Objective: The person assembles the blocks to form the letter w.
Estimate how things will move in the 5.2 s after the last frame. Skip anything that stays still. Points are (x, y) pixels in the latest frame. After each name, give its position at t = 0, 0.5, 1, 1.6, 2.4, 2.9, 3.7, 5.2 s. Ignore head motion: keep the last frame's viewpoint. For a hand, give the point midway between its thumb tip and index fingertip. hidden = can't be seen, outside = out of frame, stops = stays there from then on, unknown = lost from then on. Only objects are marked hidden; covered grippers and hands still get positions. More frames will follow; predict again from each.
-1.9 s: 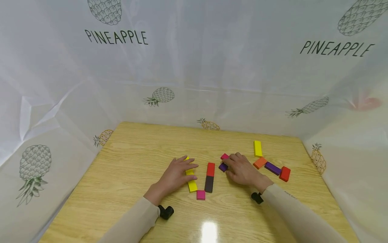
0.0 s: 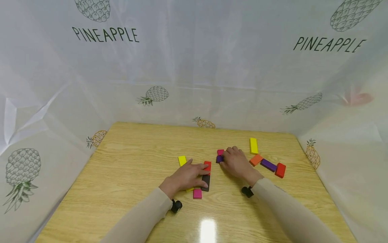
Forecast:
orange rectangular block: (256, 160) (256, 160) (256, 160) (256, 160) (256, 160) (256, 160) (255, 160) (238, 166)
right hand: (223, 162) (218, 162) (218, 162) (218, 162) (223, 161) (239, 158) (259, 163) (241, 169)

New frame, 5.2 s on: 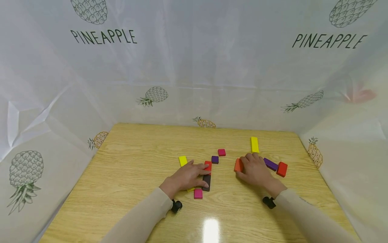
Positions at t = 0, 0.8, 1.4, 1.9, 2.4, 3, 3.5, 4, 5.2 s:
orange rectangular block: (239, 165) (225, 173) (223, 171) stops
long purple block: (271, 164) (271, 164) (271, 164) (271, 164) (271, 164) (271, 164) (271, 164) (265, 162) (251, 167)
right hand: (242, 169) (226, 174) (224, 172) (224, 171) (224, 171) (224, 172) (236, 166) (267, 164) (258, 177)

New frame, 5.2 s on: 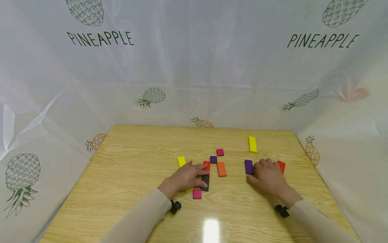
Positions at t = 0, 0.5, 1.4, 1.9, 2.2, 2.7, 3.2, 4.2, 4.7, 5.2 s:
long purple block: (249, 167) (248, 167) (242, 173) (234, 184) (229, 188) (227, 187) stops
right hand: (256, 176) (253, 170) (246, 176) (237, 187) (232, 191) (230, 190) (229, 189) (228, 188) (228, 188) (231, 187)

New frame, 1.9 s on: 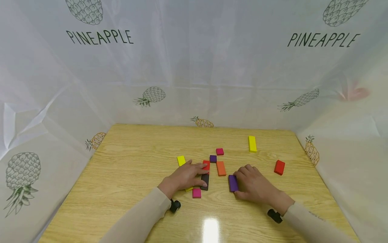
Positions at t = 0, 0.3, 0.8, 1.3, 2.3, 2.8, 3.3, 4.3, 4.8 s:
long purple block: (233, 184) (229, 188) (226, 186) stops
right hand: (237, 186) (231, 190) (229, 190) (229, 188) (227, 187) (227, 187) (231, 187) (237, 174) (236, 166)

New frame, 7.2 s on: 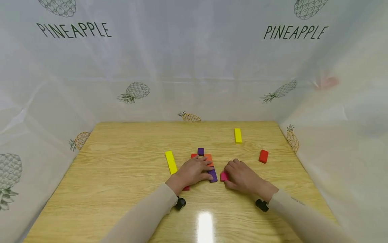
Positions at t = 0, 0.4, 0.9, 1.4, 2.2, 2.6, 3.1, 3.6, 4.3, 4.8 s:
small pink square block: (224, 177) (222, 184) stops
right hand: (227, 179) (225, 187) (224, 187) (223, 188) (224, 188) (225, 188) (233, 166) (246, 141) (238, 137) (237, 138)

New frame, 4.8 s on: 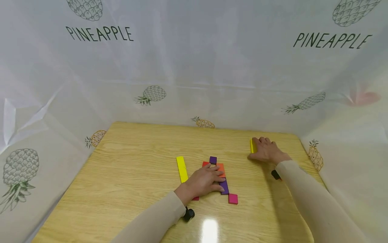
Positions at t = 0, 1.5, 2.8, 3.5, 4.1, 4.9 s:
long yellow block: (253, 146) (249, 153) (247, 176) (245, 181) (243, 184) (243, 184)
right hand: (253, 148) (253, 156) (251, 179) (247, 184) (246, 187) (246, 187)

